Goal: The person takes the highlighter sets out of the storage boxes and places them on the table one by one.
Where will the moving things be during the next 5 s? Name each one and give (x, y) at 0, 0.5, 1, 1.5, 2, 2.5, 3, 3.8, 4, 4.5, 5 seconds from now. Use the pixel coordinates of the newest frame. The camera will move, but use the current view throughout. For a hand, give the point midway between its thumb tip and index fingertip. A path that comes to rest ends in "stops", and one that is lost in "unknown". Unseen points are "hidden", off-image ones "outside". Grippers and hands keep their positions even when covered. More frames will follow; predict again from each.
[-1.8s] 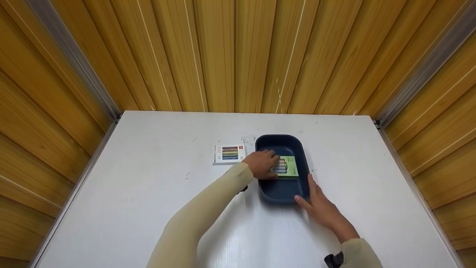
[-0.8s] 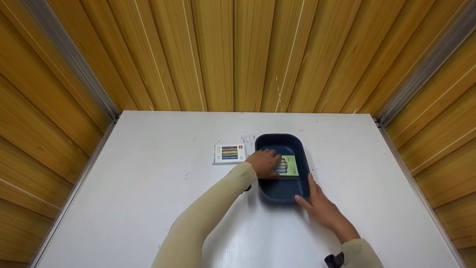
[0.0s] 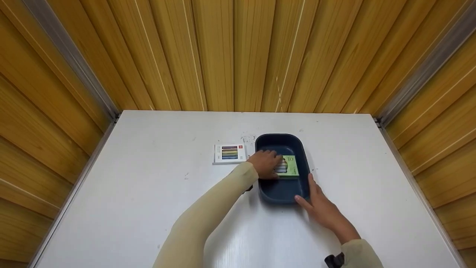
green panda highlighter set: (280, 166) (280, 166) (279, 166) (279, 166) (280, 166) (279, 166) (278, 165) (276, 164) (275, 164) (273, 162) (269, 160)
left hand: (284, 170) (284, 170) (281, 169) (281, 170) (282, 170) (282, 169) (282, 170) (281, 169) (280, 168) (278, 167) (274, 165)

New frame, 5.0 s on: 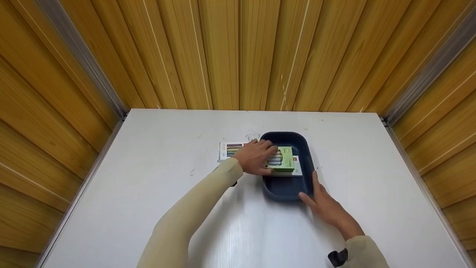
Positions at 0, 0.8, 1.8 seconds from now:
green panda highlighter set: (274, 157) (268, 155) (260, 155)
left hand: (278, 163) (275, 160) (267, 158)

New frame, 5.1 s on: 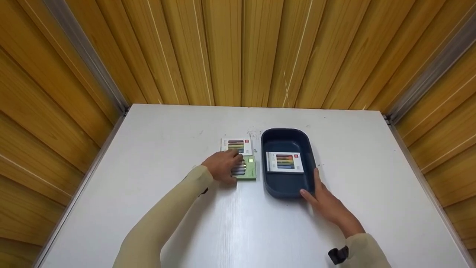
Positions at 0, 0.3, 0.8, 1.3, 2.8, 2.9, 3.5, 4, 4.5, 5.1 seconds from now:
green panda highlighter set: (239, 167) (238, 168) (238, 168) (238, 166) (238, 162) (238, 162) (238, 159) stops
left hand: (243, 173) (243, 173) (246, 171) (245, 169) (246, 163) (246, 164) (246, 163) (246, 161) (246, 159) (249, 158)

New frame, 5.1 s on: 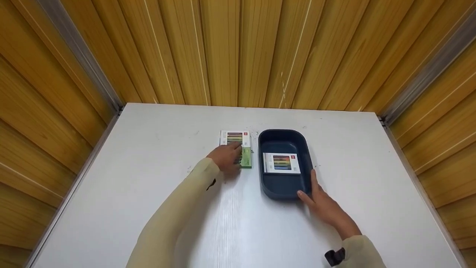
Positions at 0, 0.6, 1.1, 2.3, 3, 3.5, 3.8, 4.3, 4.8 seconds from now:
left hand: (246, 159) (252, 158) (257, 157) (274, 158) (282, 161) (283, 161) (283, 162) stops

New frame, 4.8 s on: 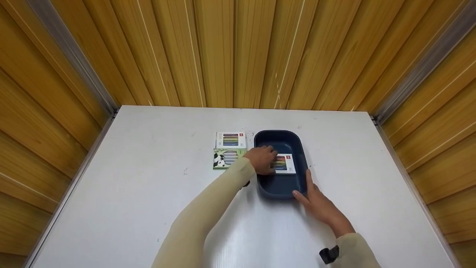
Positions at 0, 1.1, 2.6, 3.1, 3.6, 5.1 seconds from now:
white highlighter set: (277, 164) (277, 163) (276, 163) (276, 162) (275, 161) (269, 159)

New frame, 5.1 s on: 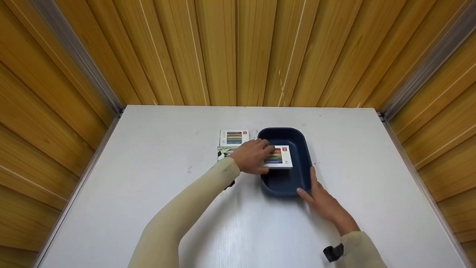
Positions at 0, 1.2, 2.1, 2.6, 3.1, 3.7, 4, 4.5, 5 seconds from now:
white highlighter set: (272, 156) (262, 157) (253, 165) (247, 169) (243, 170) (237, 172) (237, 174) stops
left hand: (275, 162) (268, 161) (260, 169) (255, 172) (250, 174) (243, 176) (242, 178) stops

